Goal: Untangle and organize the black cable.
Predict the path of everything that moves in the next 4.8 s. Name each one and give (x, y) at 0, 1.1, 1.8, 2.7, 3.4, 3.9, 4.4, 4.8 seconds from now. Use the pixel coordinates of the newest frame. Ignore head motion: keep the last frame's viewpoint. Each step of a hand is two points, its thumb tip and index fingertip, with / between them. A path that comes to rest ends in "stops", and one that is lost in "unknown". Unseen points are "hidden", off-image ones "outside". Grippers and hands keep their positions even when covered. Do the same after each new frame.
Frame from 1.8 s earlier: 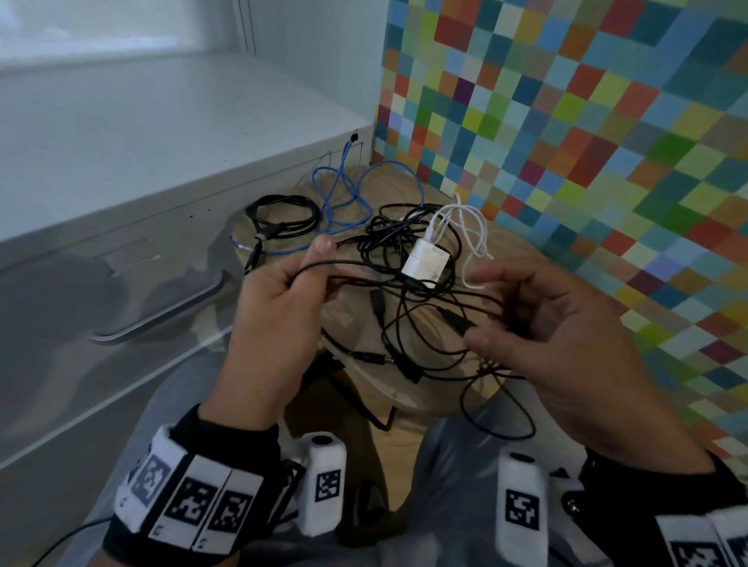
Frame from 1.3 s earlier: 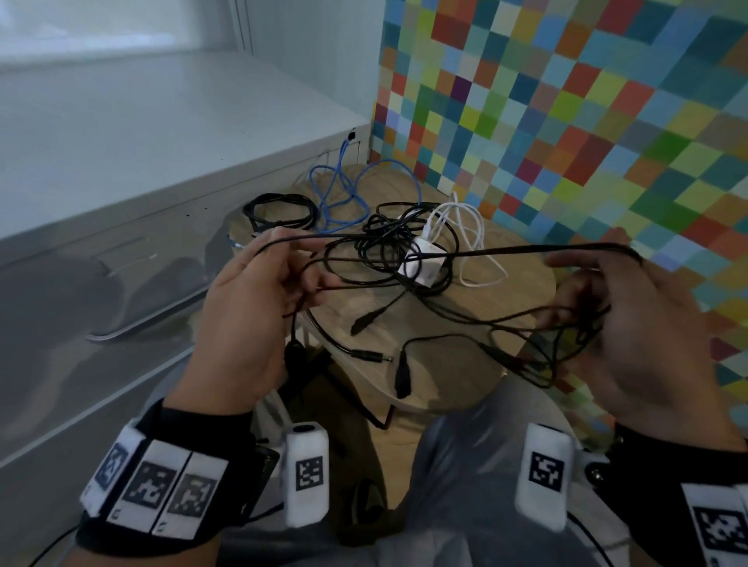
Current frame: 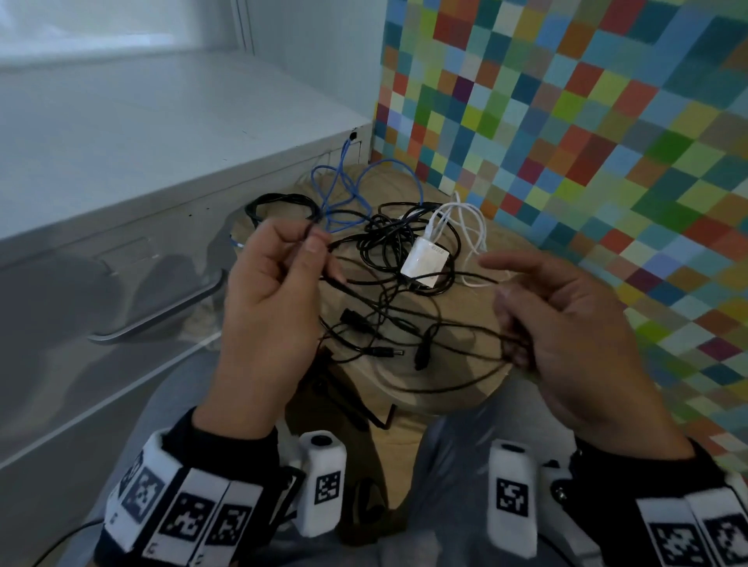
thin black cable with inline control: (409, 321) (406, 338) (429, 364) (447, 315) (449, 259) (424, 318) (399, 378) (356, 353)
left hand: (315, 237)/(328, 243) (352, 273)/(351, 263) (444, 390)/(447, 361) (391, 303)/(404, 292) (369, 300)/(363, 287) unknown
right hand: (501, 285)/(483, 265) (524, 293)/(522, 263) (493, 294)/(493, 272) (564, 257)/(551, 255) (601, 233)/(589, 232) unknown

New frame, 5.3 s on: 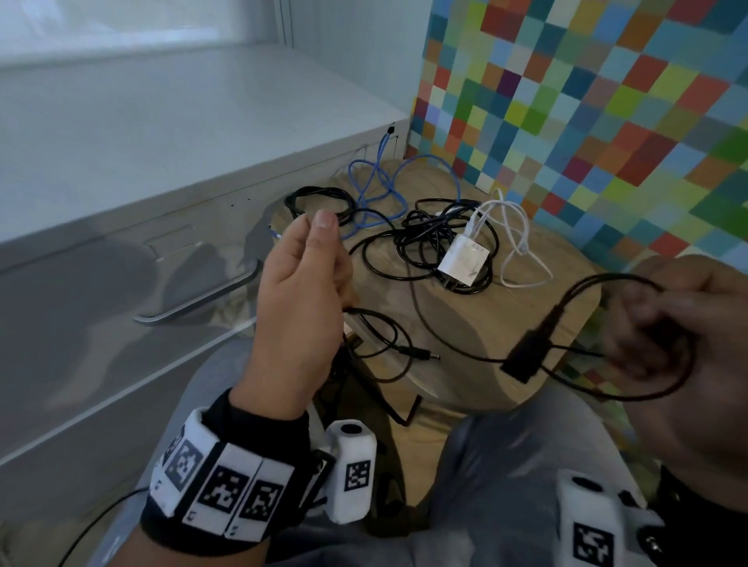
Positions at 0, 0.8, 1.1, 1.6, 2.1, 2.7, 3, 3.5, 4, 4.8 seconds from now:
thin black cable with inline control: (479, 358) (418, 434) (458, 382) (511, 357) (478, 344) (498, 389) (493, 357) (483, 336) (491, 308) (511, 330)
left hand: (324, 217)/(332, 262) (472, 292)/(500, 300) (418, 277)/(451, 270) (483, 380)/(485, 372) (368, 252)/(373, 276) (359, 248)/(329, 279) (461, 300)/(444, 311) (529, 375)/(481, 378) (386, 247)/(403, 251) (372, 230)/(376, 264)
right hand: (638, 293)/(649, 326) (406, 387)/(409, 394) (500, 310)/(478, 326) (633, 262)/(592, 266) (548, 309)/(546, 309) (620, 286)/(586, 295) (563, 284)/(541, 313) (558, 281)/(533, 305) (633, 269)/(598, 301) (648, 283)/(623, 269)

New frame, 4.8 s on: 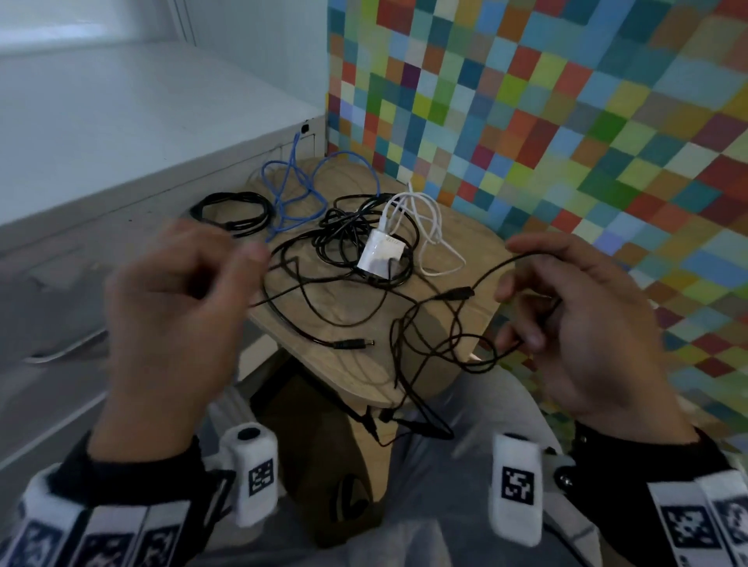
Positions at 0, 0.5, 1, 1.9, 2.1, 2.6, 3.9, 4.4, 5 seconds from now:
thin black cable with inline control: (409, 321) (403, 335) (408, 379) (389, 345) (370, 325) (383, 347) (388, 344) (388, 318) (389, 324)
left hand: (251, 236)/(261, 272) (366, 307)/(364, 330) (92, 225)/(129, 238) (382, 318)/(378, 348) (314, 265)/(328, 307) (351, 285)/(372, 307) (416, 356)/(429, 296) (315, 263)/(345, 278) (242, 301)/(257, 290)
right hand: (533, 260)/(508, 249) (507, 254)/(475, 258) (557, 258)/(535, 256) (591, 194)/(558, 178) (642, 199)/(625, 151) (460, 296)/(450, 279) (415, 371)/(416, 358) (501, 269)/(485, 251) (573, 240)/(554, 185)

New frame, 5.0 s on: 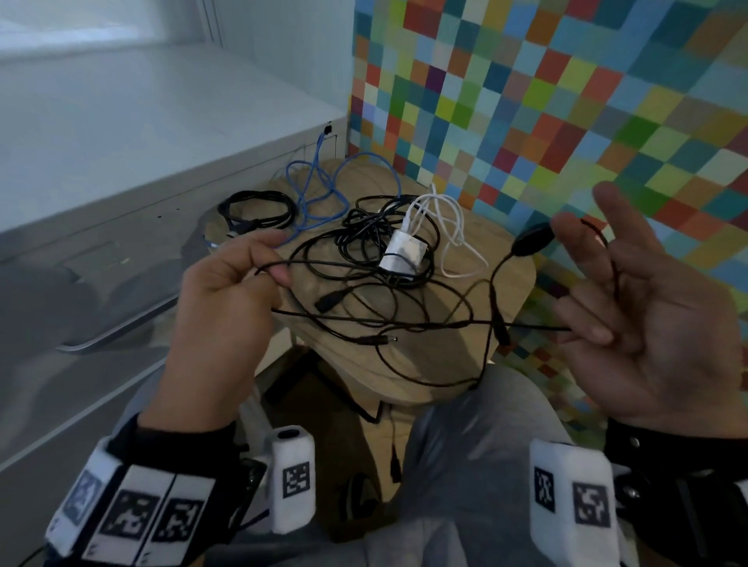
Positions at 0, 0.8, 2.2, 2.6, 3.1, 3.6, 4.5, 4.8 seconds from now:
thin black cable with inline control: (415, 324) (385, 324) (401, 362) (399, 363) (384, 328) (386, 337) (396, 337) (402, 342)
left hand: (270, 297)/(288, 287) (257, 270)/(280, 196) (414, 318)/(420, 319) (409, 321)/(416, 322) (250, 227)/(275, 228) (253, 232)/(244, 282) (267, 299)/(254, 286) (325, 290)/(332, 296)
right hand: (604, 245)/(585, 190) (549, 273)/(526, 267) (469, 301)/(445, 305) (413, 343)/(410, 303) (497, 284)/(476, 281) (530, 300)/(512, 259) (525, 294)/(504, 249) (547, 275)/(529, 232)

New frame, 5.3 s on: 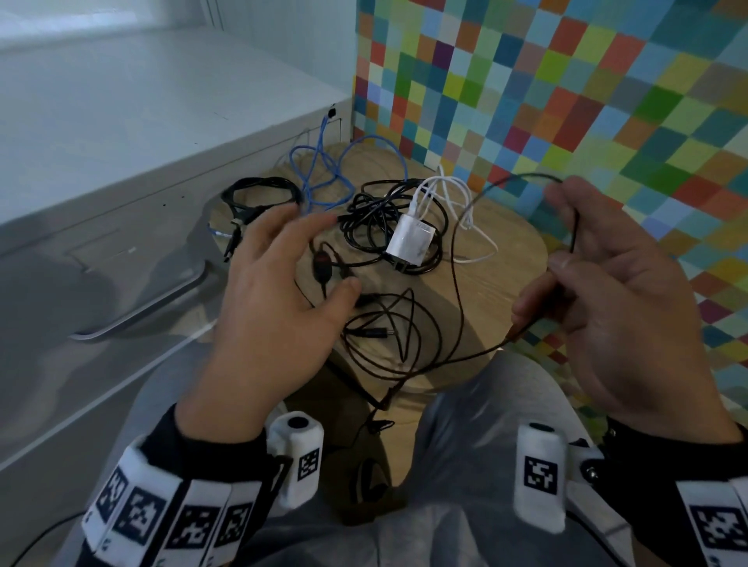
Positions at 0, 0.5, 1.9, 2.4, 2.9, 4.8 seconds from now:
thin black cable with inline control: (409, 339) (425, 345) (462, 329) (479, 329) (444, 325) (328, 226)
left hand: (355, 280)/(336, 215) (412, 291)/(336, 172) (450, 369)/(439, 292) (473, 379)/(457, 328) (400, 297)/(424, 306) unknown
right hand: (552, 254)/(569, 184) (548, 265)/(495, 249) (675, 191)/(578, 233) (645, 194)/(528, 231) (667, 180)/(660, 140) (465, 287)/(460, 300)

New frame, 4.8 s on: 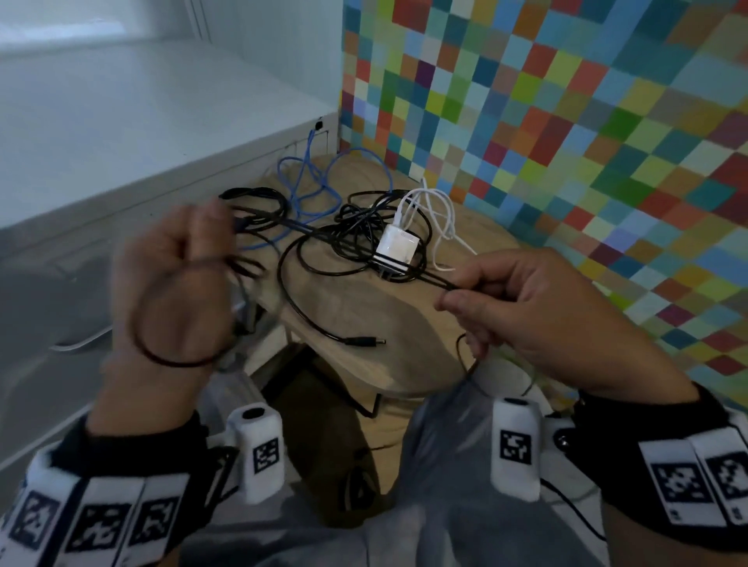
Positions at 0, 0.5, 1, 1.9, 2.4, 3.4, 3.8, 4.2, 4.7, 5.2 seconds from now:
thin black cable with inline control: (316, 237) (271, 233) (343, 301) (388, 317) (372, 331) (375, 311) (342, 247) (372, 354) (384, 336) (326, 256)
right hand: (446, 294)/(442, 307) (494, 286)/(477, 283) (507, 273)/(499, 245) (487, 285)/(467, 267) (359, 342)/(342, 307) (396, 346)/(368, 304) (442, 290)/(432, 287) (361, 352)/(361, 372) (417, 318)/(421, 310) (468, 287)/(447, 282)

